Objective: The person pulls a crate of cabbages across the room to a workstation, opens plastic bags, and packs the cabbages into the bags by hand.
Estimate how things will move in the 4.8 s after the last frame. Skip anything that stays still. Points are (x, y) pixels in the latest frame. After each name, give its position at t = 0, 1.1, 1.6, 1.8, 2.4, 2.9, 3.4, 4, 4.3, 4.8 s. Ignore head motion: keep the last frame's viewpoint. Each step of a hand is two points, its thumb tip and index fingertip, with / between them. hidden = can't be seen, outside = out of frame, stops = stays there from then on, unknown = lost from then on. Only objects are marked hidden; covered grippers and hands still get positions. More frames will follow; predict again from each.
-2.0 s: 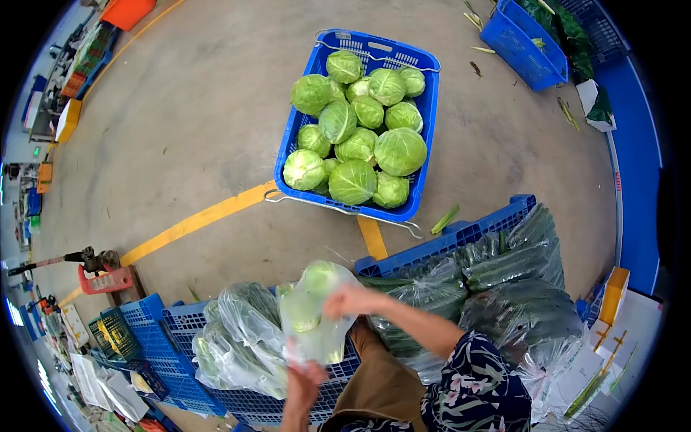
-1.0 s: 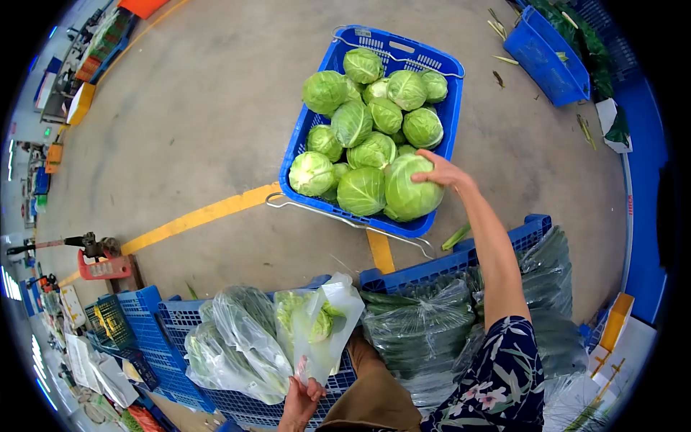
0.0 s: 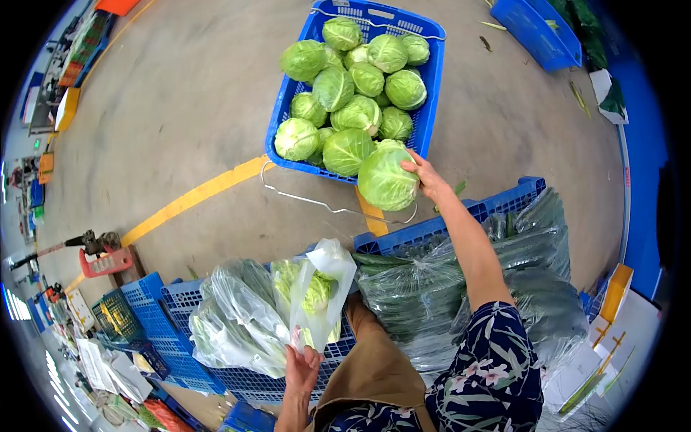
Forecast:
large clear plastic bag of vegetables: (321, 292) (283, 408) outside outside outside outside outside outside outside outside
large green cabbage: (388, 179) (275, 407) outside outside outside outside outside outside stops
left hand: (283, 344)/(302, 333) outside outside outside outside outside outside outside outside outside
right hand: (402, 162)/(405, 149) (263, 406)/(265, 398) outside outside outside outside outside outside outside outside

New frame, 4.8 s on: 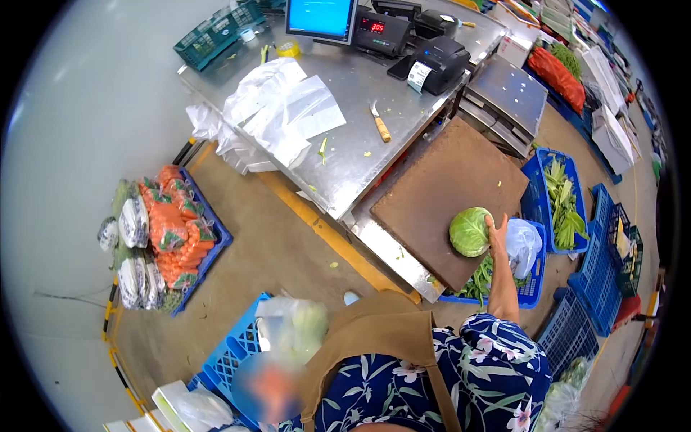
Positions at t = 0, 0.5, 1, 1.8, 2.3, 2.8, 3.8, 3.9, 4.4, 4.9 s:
large clear plastic bag of vegetables: (294, 327) (222, 246) (231, 129) (320, 78) (327, 85) stops
small clear plastic bag: hidden hidden hidden hidden hidden hidden (252, 229) (227, 233) (263, 157) (360, 179)
left hand: (240, 375)/(262, 360) (124, 278)/(161, 254) (95, 107)/(152, 79) (242, 33)/(249, 37) (292, 179)/(296, 181) (307, 174)/(316, 178) (248, 209)/(252, 210) (224, 214)/(227, 216) (241, 162)/(245, 169) (338, 157)/(349, 159)
right hand: (487, 218)/(506, 214) (497, 204)/(515, 210) (496, 211)/(515, 214) (274, 155)/(277, 150) (282, 157)/(285, 152) (319, 177)/(322, 170) (347, 182)/(347, 172) (333, 177)/(334, 167) (271, 170)/(270, 168) (383, 196)/(388, 205)

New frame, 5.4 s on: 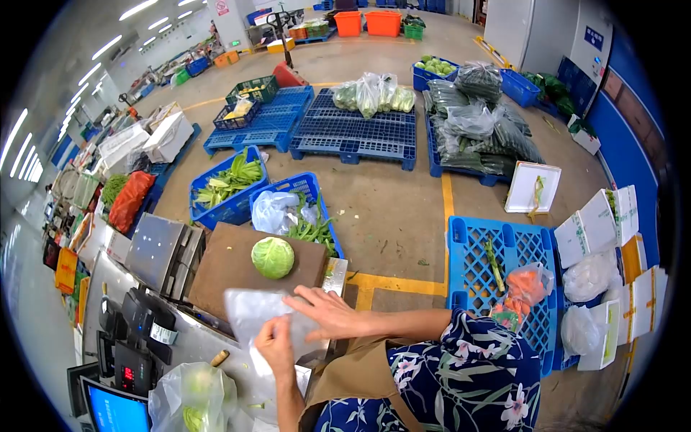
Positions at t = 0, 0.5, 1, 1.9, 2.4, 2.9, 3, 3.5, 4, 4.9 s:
large green cabbage: (272, 257) (272, 257) (272, 257) (272, 257) (272, 257) (230, 245) (240, 256) (256, 286) (261, 290) (263, 293)
small clear plastic bag: (268, 322) (293, 301) (281, 269) (239, 240) (249, 246) (224, 240) (233, 250) (245, 285) (252, 290) (255, 293)
left hand: (285, 320)/(283, 321) (279, 344)/(280, 345) (249, 309)/(255, 303) (254, 279)/(251, 272) (264, 274)/(268, 274) (211, 254)/(215, 254) (214, 256)/(217, 255) (243, 269)/(242, 265) (247, 296)/(249, 298) (239, 288)/(241, 282)
right hand: (312, 332)/(291, 298) (302, 270)/(306, 261) (301, 231)/(295, 232) (277, 227)/(267, 227) (280, 239)/(276, 236) (240, 209)/(242, 205) (240, 217)/(248, 218) (231, 259)/(232, 270) (256, 278)/(258, 276) (242, 259)/(244, 271)

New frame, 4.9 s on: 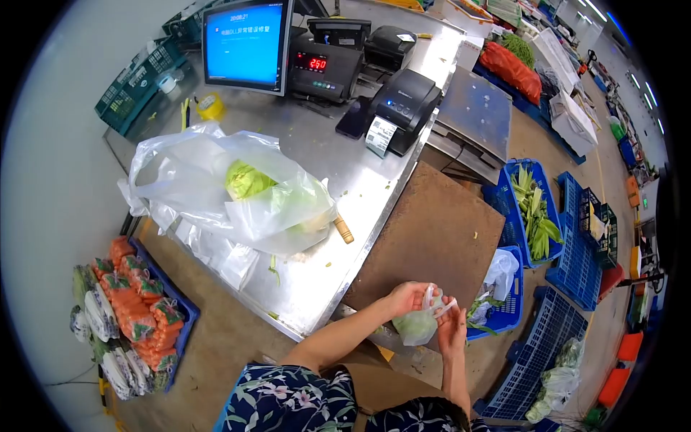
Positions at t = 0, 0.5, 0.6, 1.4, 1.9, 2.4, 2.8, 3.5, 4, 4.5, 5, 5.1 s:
large green cabbage: (416, 321) (415, 317) (417, 315) (417, 307) (416, 306) (406, 301) stops
small clear plastic bag: (419, 319) (417, 313) (418, 313) (419, 304) (415, 305) (406, 299) stops
white printed label: (380, 134) (380, 134) (380, 134) (380, 134) (380, 134) (380, 133) (381, 134) (379, 126) (450, 225) (426, 292) hidden hidden
left hand: (431, 288)/(437, 288) (432, 310)/(438, 307) (423, 292)/(427, 288) (424, 294)/(428, 293) (407, 273)/(407, 273) (374, 144)/(362, 129) (376, 138)/(372, 131) (377, 131)/(378, 124) (394, 185)/(390, 171) (399, 304)/(411, 299) (347, 311)/(348, 297) (251, 277)/(232, 262)
right hand: (465, 308)/(450, 301) (442, 306)/(436, 298) (431, 313)/(433, 304) (425, 297)/(423, 293) (406, 325)/(412, 328) (423, 291)/(430, 285) (407, 185)/(411, 176) (384, 115)/(388, 116) (457, 231)/(459, 230) (425, 305)/(426, 299) (398, 316)/(414, 294) (392, 318)/(414, 294)

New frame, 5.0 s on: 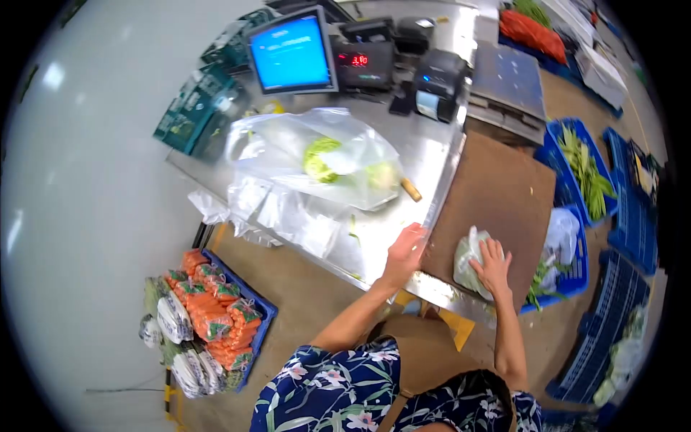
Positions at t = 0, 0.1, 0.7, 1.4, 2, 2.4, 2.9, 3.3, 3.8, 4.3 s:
large clear plastic bag of vegetables: (321, 160) (321, 160) (323, 162) (326, 162) (376, 199) (526, 337) (587, 363) (602, 338) (621, 350) hidden
large green cabbage: (475, 265) (475, 265) (481, 265) (481, 270) (484, 377) (488, 409) (532, 418) (544, 413) (579, 380) hidden
small clear plastic bag: (474, 264) (474, 264) (481, 264) (481, 269) (483, 377) (488, 407) (532, 417) (545, 412) (579, 380) hidden
left hand: (423, 246)/(423, 230) (339, 214)/(322, 202) (259, 159)/(256, 155) (250, 165)/(257, 160) (290, 56)/(318, 49) unknown
right hand: (470, 264)/(481, 241) (465, 266)/(481, 237) (468, 270)/(469, 254) (471, 277)/(474, 270) (498, 392)/(500, 392) (501, 423)/(500, 424) outside/(540, 431) (552, 423)/(553, 421) (582, 389)/(582, 387) unknown

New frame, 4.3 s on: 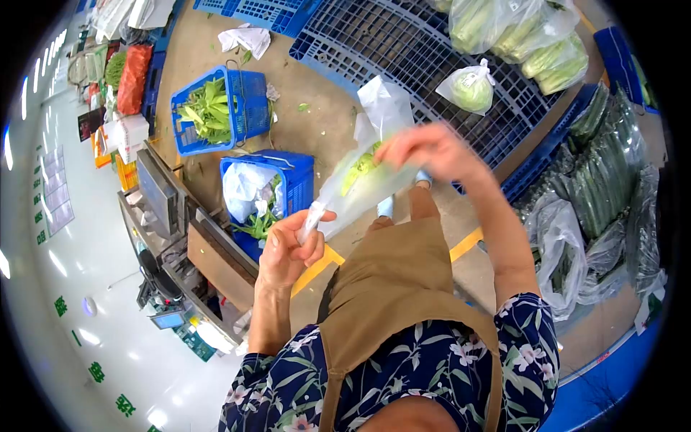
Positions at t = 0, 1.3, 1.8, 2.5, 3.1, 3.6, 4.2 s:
large clear plastic bag of vegetables: (362, 162) (302, 232) (230, 264) (220, 265) (228, 257) (309, 234) (567, 256)
left hand: (270, 232)/(332, 214) (189, 298)/(239, 279) (193, 308)/(228, 287) (208, 307)/(227, 287) (204, 292)/(230, 278) (219, 251)/(266, 256) (478, 323)/(528, 271)
right hand: (408, 158)/(399, 163) (325, 202)/(323, 202) (294, 227)/(294, 225) (203, 224)/(203, 223) (195, 233)/(196, 230) (355, 165)/(352, 159) (565, 284)/(564, 284)

